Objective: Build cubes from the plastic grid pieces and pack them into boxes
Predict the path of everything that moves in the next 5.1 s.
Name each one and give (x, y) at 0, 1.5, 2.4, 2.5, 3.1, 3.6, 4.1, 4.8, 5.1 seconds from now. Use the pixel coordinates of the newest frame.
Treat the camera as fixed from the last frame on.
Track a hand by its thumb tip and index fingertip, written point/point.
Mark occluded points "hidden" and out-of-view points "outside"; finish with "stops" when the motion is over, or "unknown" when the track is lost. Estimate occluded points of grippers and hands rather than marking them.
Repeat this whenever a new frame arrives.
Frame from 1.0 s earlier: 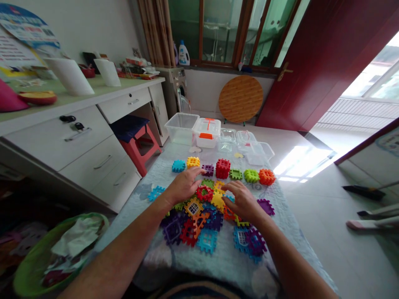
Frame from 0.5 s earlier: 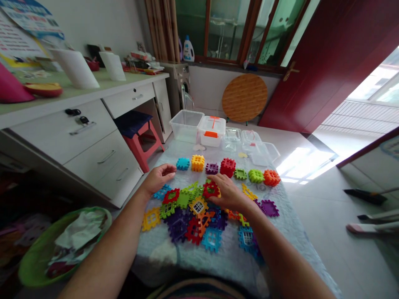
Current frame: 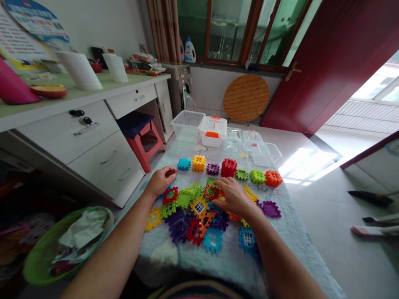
red square grid piece: (213, 193) (230, 190) (238, 166) (237, 161) (231, 163) stops
left hand: (178, 175)/(178, 173) (177, 175)/(177, 173) (177, 175)/(177, 172) (177, 175)/(177, 172) (177, 175)/(177, 173) (178, 177)/(178, 174) (177, 187)/(177, 176) (177, 195)/(178, 187) (194, 191)/(198, 184)
right hand: (213, 201)/(214, 187) (227, 198)/(228, 189) (234, 174)/(235, 165) (233, 167)/(234, 158) (230, 171)/(230, 163) (239, 176)/(238, 161) (247, 191)/(245, 186) (246, 194)/(243, 189) (245, 195)/(242, 190)

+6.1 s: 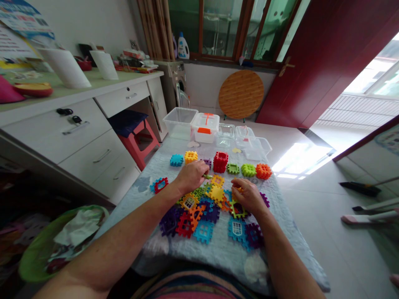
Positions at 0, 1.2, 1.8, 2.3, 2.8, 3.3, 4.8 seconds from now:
green square panel piece: (208, 177) (219, 191) (219, 191) (220, 190) (222, 190) (226, 184) (208, 190)
left hand: (203, 178)/(206, 178) (179, 190)/(185, 186) (183, 188)/(185, 187) (179, 190)/(184, 186) (178, 187)/(181, 186) (209, 192)/(210, 187) (175, 174)/(174, 172)
right hand: (234, 188)/(230, 184) (221, 197)/(216, 183) (219, 198)/(216, 185) (221, 197)/(218, 182) (221, 196)/(219, 182) (226, 190)/(226, 178) (208, 200)/(207, 183)

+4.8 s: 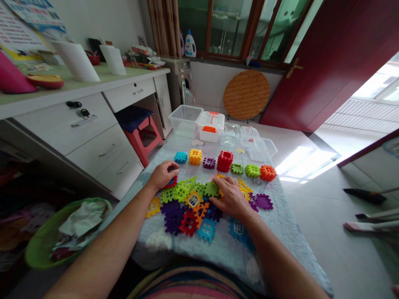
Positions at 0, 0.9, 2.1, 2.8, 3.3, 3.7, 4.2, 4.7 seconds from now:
green square panel piece: (212, 189) (215, 188) (236, 167) stops
left hand: (179, 170)/(178, 169) (178, 170)/(178, 169) (179, 170)/(178, 170) (178, 170)/(177, 170) (178, 171)/(177, 170) (178, 170)/(177, 170) (179, 171)/(178, 170) (194, 185)/(197, 181)
right hand: (211, 199)/(211, 181) (216, 196)/(213, 174) (237, 173)/(233, 157) (222, 192)/(220, 183) (227, 188)/(223, 188) (217, 191)/(215, 184) (223, 185)/(221, 185) (218, 191)/(221, 190)

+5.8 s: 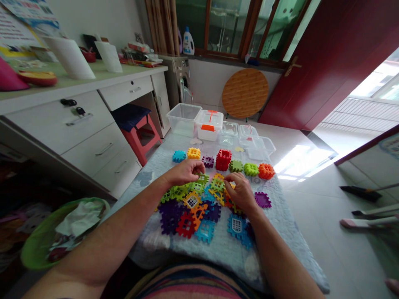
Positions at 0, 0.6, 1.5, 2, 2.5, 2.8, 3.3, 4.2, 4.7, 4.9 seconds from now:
green square grid piece: (217, 185) (214, 188) (220, 179) (217, 184) (216, 185) (216, 185) (215, 185) (237, 164) stops
left hand: (196, 178)/(203, 176) (178, 166)/(177, 162) (172, 168)/(172, 166) stops
right hand: (225, 181)/(224, 184) (206, 194)/(206, 183) (225, 183)/(224, 171) (224, 189)/(219, 175) (222, 191)/(218, 174) (219, 191)/(217, 173) (211, 191)/(216, 181) (236, 169)/(235, 159) (235, 186)/(233, 177) (228, 196)/(226, 183)

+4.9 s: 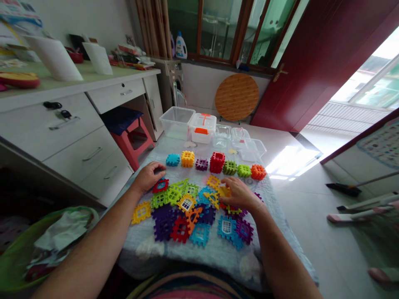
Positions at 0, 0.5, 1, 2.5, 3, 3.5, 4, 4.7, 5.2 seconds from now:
yellow square grid piece: (213, 182) (213, 182) (213, 182) (213, 182) (210, 187) (211, 188) (206, 181) (217, 192) (218, 190)
left hand: (166, 172)/(165, 170) (167, 172)/(166, 169) (167, 244)/(178, 195) (191, 200)/(195, 192) (208, 187)/(213, 175) (209, 193)/(211, 180) (205, 189)/(209, 172) (214, 199)/(222, 185) (218, 199)/(223, 185)
right hand: (222, 198)/(220, 185) (223, 185)/(222, 177) (228, 184)/(226, 180) (217, 187)/(214, 184) (219, 188)/(217, 185) (219, 197)/(216, 184) (220, 197)/(215, 179) (239, 178)/(235, 172) (242, 176)/(238, 173)

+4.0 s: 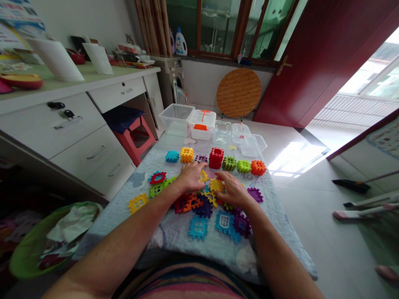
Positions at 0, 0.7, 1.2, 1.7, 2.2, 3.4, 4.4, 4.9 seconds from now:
yellow square grid piece: (204, 176) (215, 187) (217, 186) (191, 169) (169, 151) (189, 151) stops
left hand: (203, 184)/(208, 167) (213, 194)/(221, 181) (216, 194)/(222, 181) (192, 176)/(198, 162) (167, 158)/(173, 147) (186, 156)/(194, 148) (176, 208)/(183, 187) (172, 196)/(177, 181)
right hand: (218, 192)/(213, 174) (238, 173)/(234, 167) (241, 172)/(237, 169) (240, 172)/(236, 169) (238, 173)/(234, 171) (237, 174)/(234, 172) (234, 176)/(230, 174) (236, 176)/(231, 174)

